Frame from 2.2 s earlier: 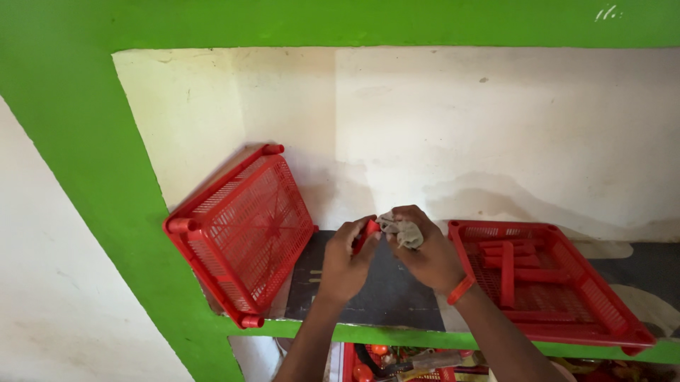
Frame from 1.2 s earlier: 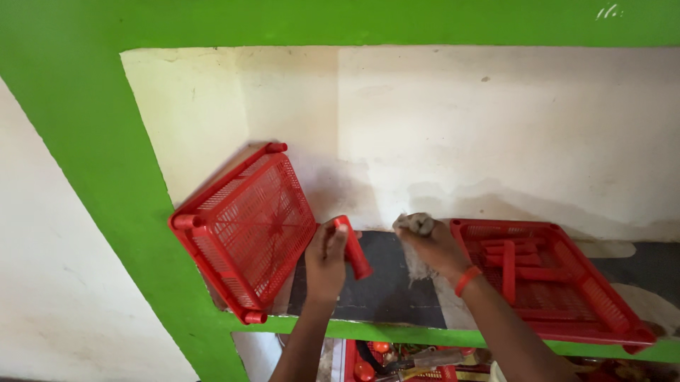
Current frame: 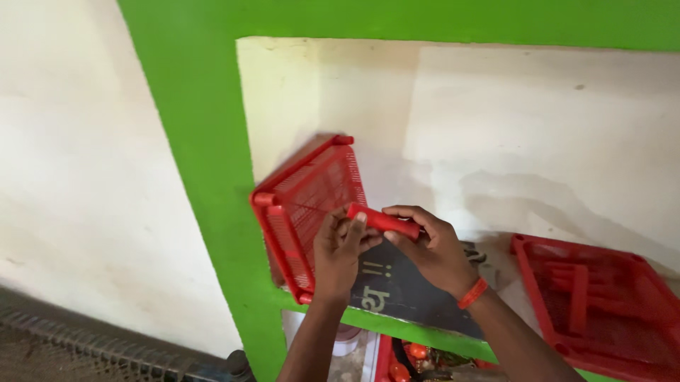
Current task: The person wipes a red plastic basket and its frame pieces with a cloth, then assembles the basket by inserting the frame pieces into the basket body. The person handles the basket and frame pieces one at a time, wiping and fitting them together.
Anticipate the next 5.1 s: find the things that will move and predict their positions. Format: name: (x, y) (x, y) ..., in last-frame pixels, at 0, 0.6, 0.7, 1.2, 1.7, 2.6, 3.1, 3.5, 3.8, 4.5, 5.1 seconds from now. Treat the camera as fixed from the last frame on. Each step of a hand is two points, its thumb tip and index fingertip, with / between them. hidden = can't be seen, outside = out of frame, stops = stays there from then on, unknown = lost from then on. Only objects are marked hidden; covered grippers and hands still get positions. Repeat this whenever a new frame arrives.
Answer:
red plastic leg tube: (384, 221) (313, 199) (310, 199) (300, 202) (300, 204) (298, 197) (293, 199) stops
left hand: (358, 215)/(360, 207) (263, 214)/(247, 204) (262, 212)/(249, 201) (263, 208)/(258, 193) (270, 210)/(261, 197) (268, 208)/(258, 194) (272, 222)/(240, 205) (334, 252)/(317, 249) (407, 252)/(393, 244) (540, 281)/(537, 262) (496, 301)/(491, 270)
right hand: (388, 235)/(386, 211) (319, 210)/(316, 186) (316, 210)/(314, 185) (314, 216)/(308, 191) (310, 221)/(307, 193) (300, 201)/(306, 200) (293, 196)/(306, 181) (365, 193)/(366, 190) (447, 204)/(437, 207) (617, 233)/(582, 247) (644, 310)/(634, 293)

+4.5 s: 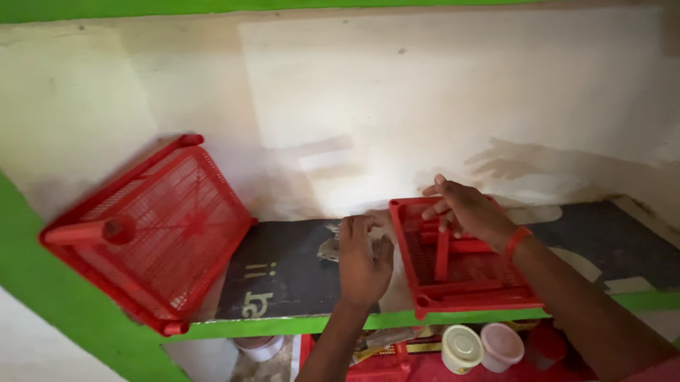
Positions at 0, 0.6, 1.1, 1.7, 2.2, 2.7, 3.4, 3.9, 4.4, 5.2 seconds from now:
grey cloth rag: (333, 246) (350, 241) (350, 237) (340, 225) (329, 234) (324, 226) (331, 232) (344, 258) (337, 245) (324, 290)
red plastic leg tube: (467, 246) (467, 246) (468, 246) (456, 209) (328, 222) (287, 241) (287, 231) (293, 240) (285, 244) (284, 264)
left hand: (384, 240)/(377, 223) (372, 265)/(363, 238) (362, 258)/(363, 231) (331, 229)/(323, 216) (315, 225)/(314, 219) (306, 223)/(297, 210) (309, 219)/(294, 212) (316, 228)/(319, 218) (300, 216)/(306, 204) (302, 205)/(310, 233)
right hand: (439, 179)/(427, 196) (492, 236)/(485, 223) (478, 254)/(476, 235) (468, 213)/(456, 211) (353, 222)/(342, 217) (317, 248)/(326, 234) (305, 271)/(328, 213) (313, 278)/(318, 264) (306, 279)/(320, 265) (297, 296)/(294, 285)

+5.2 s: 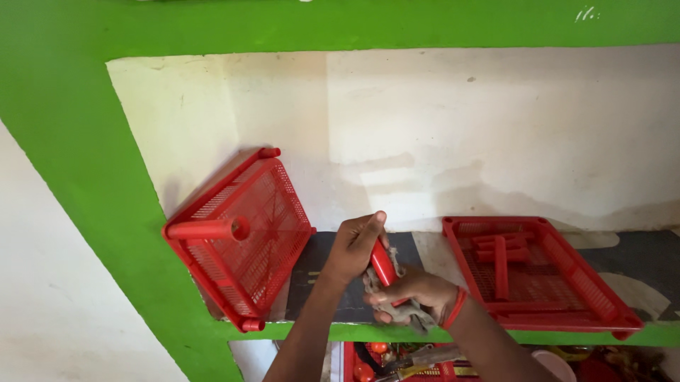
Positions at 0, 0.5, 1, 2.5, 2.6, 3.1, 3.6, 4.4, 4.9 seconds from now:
grey cloth rag: (397, 297) (399, 284) (406, 245) (419, 207) (423, 212) (423, 210) (440, 201) (408, 218) (399, 229)
red plastic leg tube: (384, 265) (383, 267) (390, 224) (412, 232) (411, 226) (410, 208) (415, 227) (401, 220) (364, 216)
left hand: (384, 216)/(386, 242) (380, 216)/(372, 246) (391, 244)/(379, 227) (390, 240)/(407, 245) (388, 236)/(402, 241) (406, 250)/(407, 219) (415, 253)/(409, 237) (399, 238)/(392, 223) (363, 225)/(371, 224)
right hand: (379, 299)/(371, 290) (366, 294)/(376, 283) (403, 220)/(391, 243) (439, 184)/(419, 199) (450, 181)/(420, 194) (452, 175)/(427, 177) (426, 181)/(425, 196) (429, 188)/(398, 205) (412, 211)/(400, 209)

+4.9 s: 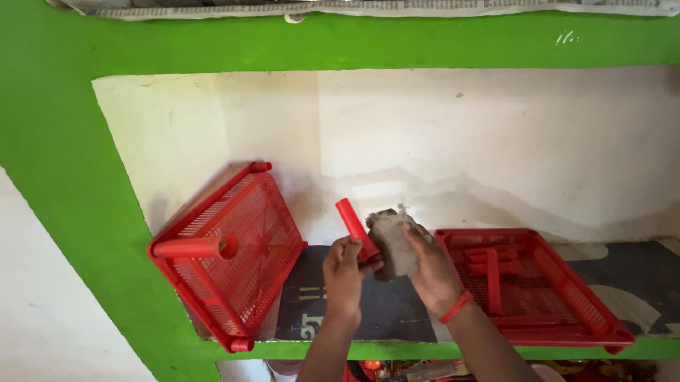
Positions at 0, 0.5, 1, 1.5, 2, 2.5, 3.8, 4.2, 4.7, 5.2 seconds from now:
grey cloth rag: (393, 243) (398, 249) (394, 251) (397, 259) (390, 269) (397, 258) hidden hidden hidden hidden
red plastic leg tube: (357, 230) (363, 240) (355, 234) (364, 244) (370, 239) (368, 238) (383, 243) (376, 257) hidden hidden
left hand: (357, 240)/(365, 239) (366, 248)/(363, 238) (373, 240)/(346, 224) (373, 249)/(369, 244) (384, 249)/(378, 254) (379, 243)/(378, 241) (385, 259)/(372, 228) (380, 273)/(365, 275) (392, 277)/(382, 276) (371, 270)/(367, 267)
right hand: (406, 225)/(393, 222) (412, 245)/(402, 223) (387, 273)/(395, 226) (407, 239)/(401, 241) (408, 258)/(391, 232) (371, 274)/(378, 232) (408, 252)/(403, 237) (389, 251)/(373, 225) (389, 249)/(382, 239) (387, 271)/(389, 262)

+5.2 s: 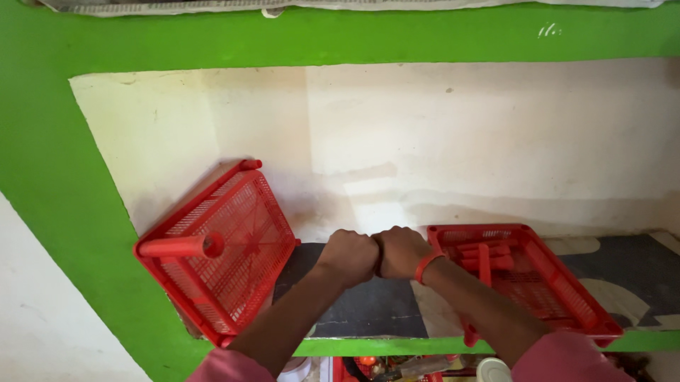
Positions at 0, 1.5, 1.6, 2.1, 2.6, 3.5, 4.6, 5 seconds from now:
red plastic mesh basket: (220, 251) (220, 251) (220, 251) (220, 251) (220, 251) (237, 252) (256, 249) (256, 251)
grey cloth rag: hidden (398, 274) (403, 275) (409, 251) (407, 271) stops
red plastic leg tube: hidden (373, 267) (366, 258) (320, 222) (306, 215) (309, 169) stops
left hand: (363, 266)/(359, 263) (362, 272)/(360, 259) (354, 265)/(349, 251) (313, 239)/(307, 218) (294, 231)/(291, 205) (235, 184)/(219, 165) (273, 220)/(264, 183) (274, 223)/(262, 184)
right hand: (379, 267)/(381, 258) (371, 286)/(375, 275) (371, 266)/(375, 263) (371, 282)/(380, 258) (319, 222)/(317, 210) (318, 174)/(319, 164) (320, 172)/(321, 162) (323, 163)/(325, 168)

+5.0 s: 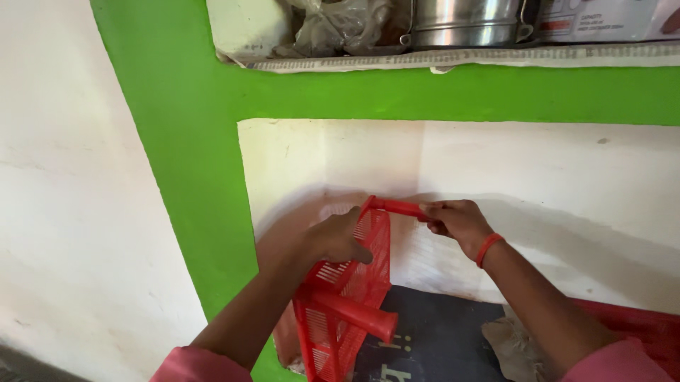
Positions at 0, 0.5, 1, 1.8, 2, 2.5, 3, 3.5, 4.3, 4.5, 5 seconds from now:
red plastic mesh basket: (344, 286) (346, 290) (346, 291) (344, 287) (344, 283) (339, 290) (339, 292) (337, 290) (326, 291) (350, 275) (405, 247)
red plastic leg tube: (404, 208) (407, 217) (400, 214) (402, 202) (397, 193) (377, 195) (390, 201) (388, 212) (326, 218) stops
left hand: (368, 262)/(359, 219) (370, 265)/(359, 214) (370, 266)/(359, 217) (376, 205)/(372, 212) (373, 209)/(371, 214) (371, 214)/(368, 216) (376, 212)/(373, 214) (369, 211)/(368, 211) (338, 207)/(338, 210) (339, 198)/(353, 194) (333, 203)/(339, 183)
right hand: (423, 206)/(422, 211) (419, 224)/(427, 211) (422, 206)/(428, 220) (403, 228)/(407, 214) (402, 226)/(403, 216) (394, 212)/(401, 230) (397, 226)/(403, 219) (394, 221)/(409, 190) (392, 286)/(390, 268) (408, 281)/(401, 277) (454, 251)/(460, 243)

